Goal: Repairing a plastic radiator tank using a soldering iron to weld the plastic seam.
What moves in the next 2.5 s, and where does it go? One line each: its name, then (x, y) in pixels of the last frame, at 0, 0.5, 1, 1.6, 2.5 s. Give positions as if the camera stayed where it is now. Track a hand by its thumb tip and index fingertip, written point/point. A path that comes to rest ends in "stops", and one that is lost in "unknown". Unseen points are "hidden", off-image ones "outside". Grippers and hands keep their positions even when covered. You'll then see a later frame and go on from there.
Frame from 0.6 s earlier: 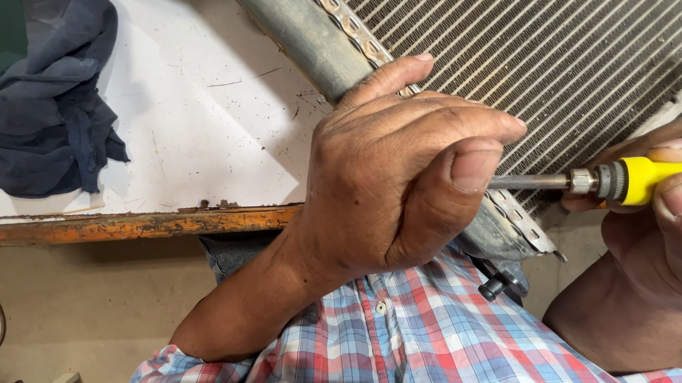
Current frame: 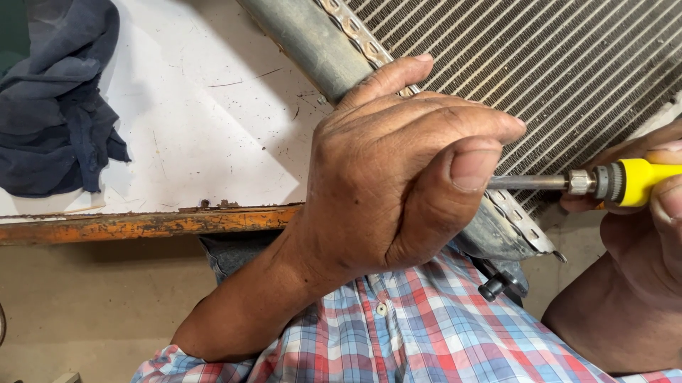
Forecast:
left hand: (478, 147)/(512, 135) (477, 148)/(510, 137) (474, 148)/(508, 136) (475, 149)/(507, 137) (470, 149)/(500, 145)
right hand: (669, 186)/(652, 150) (672, 188)/(659, 153) (664, 188)/(628, 168) (654, 206)/(624, 164) (653, 212)/(617, 175)

